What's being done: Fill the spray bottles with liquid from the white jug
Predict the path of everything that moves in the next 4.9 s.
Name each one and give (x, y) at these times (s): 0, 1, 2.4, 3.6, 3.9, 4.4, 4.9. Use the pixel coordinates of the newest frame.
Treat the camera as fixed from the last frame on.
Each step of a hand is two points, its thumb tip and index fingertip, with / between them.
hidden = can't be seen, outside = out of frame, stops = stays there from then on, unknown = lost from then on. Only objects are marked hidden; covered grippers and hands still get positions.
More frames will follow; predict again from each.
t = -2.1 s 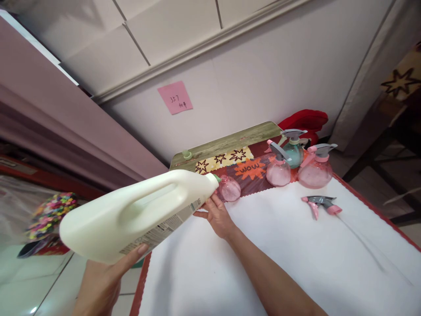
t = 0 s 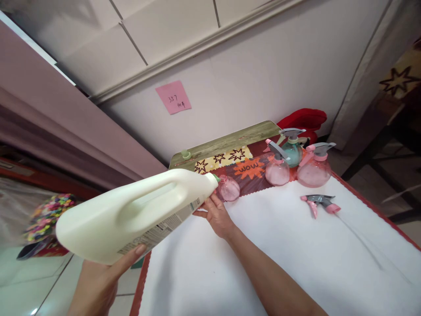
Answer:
white plastic jug with green spout: (137, 215) (136, 215) (80, 272) (131, 279) (140, 279) (125, 274) (109, 286)
pink spray bottle without spray head: (229, 190) (229, 190) (227, 190) (244, 209) stops
left hand: (145, 243)/(131, 216) (145, 243)/(127, 213) (105, 292)/(90, 273) outside/(115, 284) outside/(125, 273) outside/(115, 269) outside/(144, 254)
right hand: (206, 198)/(200, 194) (205, 198)/(199, 193) (218, 197)/(235, 176) (205, 272)/(204, 239) (194, 275)/(196, 240) (179, 279)/(182, 235) (169, 290)/(177, 234)

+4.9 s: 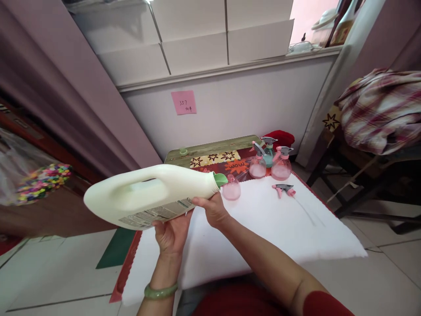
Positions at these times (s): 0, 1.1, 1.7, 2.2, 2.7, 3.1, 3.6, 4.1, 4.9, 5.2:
white plastic jug with green spout: (151, 196) (160, 182) (165, 179) (166, 177) (168, 175) stops
left hand: (153, 217)/(166, 192) (169, 194)/(158, 185) (172, 192)/(166, 183) (176, 190)/(170, 180) (177, 188)/(170, 179) (178, 187)/(170, 178) stops
right hand: (190, 200)/(193, 178) (211, 199)/(210, 190) (211, 199)/(213, 183) stops

